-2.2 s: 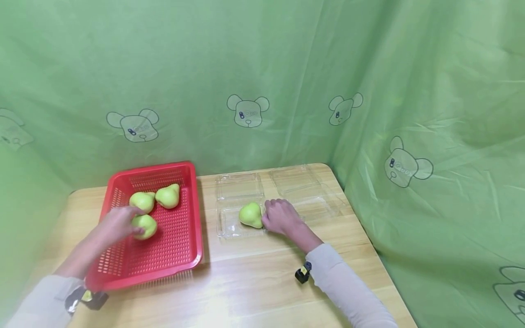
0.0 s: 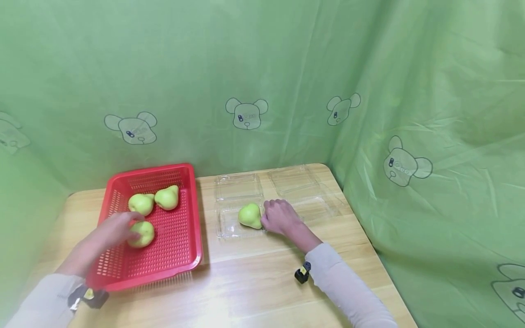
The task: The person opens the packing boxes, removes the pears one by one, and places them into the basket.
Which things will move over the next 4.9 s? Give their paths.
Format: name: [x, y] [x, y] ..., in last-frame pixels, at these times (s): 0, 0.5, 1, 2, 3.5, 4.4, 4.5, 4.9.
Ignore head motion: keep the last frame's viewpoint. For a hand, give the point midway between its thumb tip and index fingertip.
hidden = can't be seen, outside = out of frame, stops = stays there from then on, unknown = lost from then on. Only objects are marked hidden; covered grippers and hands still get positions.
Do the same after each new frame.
left hand: [158, 229] [171, 215] [183, 202] [232, 190] [266, 211] [262, 207] stops

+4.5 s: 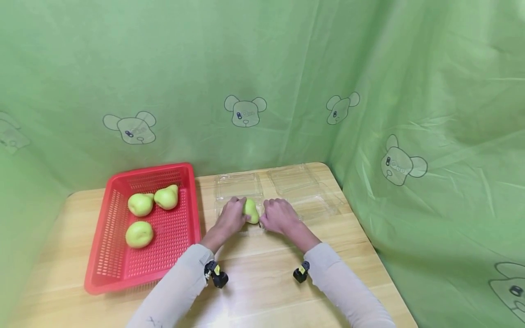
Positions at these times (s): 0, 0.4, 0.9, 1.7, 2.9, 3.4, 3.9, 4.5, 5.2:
green pear: [250, 211] [248, 211] [245, 206] [231, 197] [199, 197] [185, 196] [173, 203] [170, 212] [171, 221]
left hand: [261, 207] [259, 208] [256, 201] [242, 192] [210, 190] [196, 190] [183, 196] [182, 206] [184, 214]

